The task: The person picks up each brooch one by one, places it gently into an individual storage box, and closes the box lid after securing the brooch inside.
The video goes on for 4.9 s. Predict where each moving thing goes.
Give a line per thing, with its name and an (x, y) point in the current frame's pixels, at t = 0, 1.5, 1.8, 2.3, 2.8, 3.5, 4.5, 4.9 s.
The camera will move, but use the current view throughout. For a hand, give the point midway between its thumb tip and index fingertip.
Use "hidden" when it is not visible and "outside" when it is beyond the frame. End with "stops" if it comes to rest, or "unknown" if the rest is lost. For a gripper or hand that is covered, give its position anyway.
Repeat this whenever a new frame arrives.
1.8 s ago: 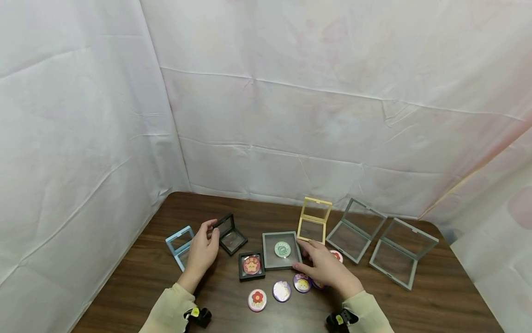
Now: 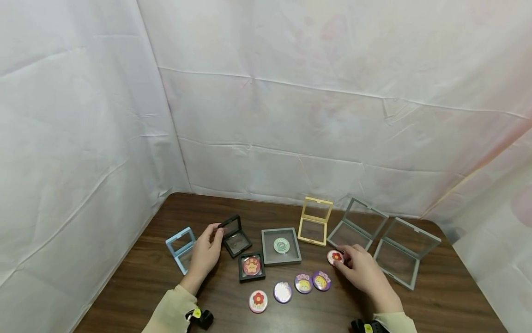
white brooch with red flower: (335, 257) (333, 259) (332, 261) (330, 260) (329, 259) (329, 259) (319, 252) (302, 239)
right hand: (336, 258) (334, 263) (334, 267) (333, 263) (331, 265) (331, 264) (322, 254) (305, 240)

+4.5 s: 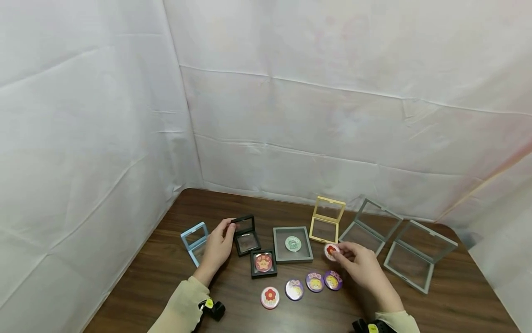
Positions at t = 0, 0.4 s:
white brooch with red flower: (332, 252) (314, 238)
right hand: (334, 253) (318, 239)

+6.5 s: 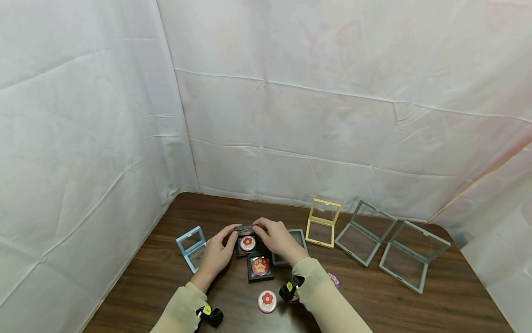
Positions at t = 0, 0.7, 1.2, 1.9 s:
left hand: (238, 230) (240, 236) (243, 241) (244, 243)
right hand: (251, 229) (252, 235) (256, 241) (254, 239)

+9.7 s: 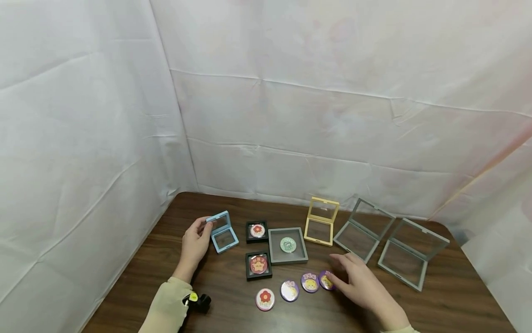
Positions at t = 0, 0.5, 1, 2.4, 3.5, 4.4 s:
purple brooch with yellow paw: (327, 280) (328, 280) (328, 279) (329, 281) (330, 279) (323, 262)
right hand: (328, 268) (330, 276) (327, 284) (330, 286) (330, 285) (324, 266)

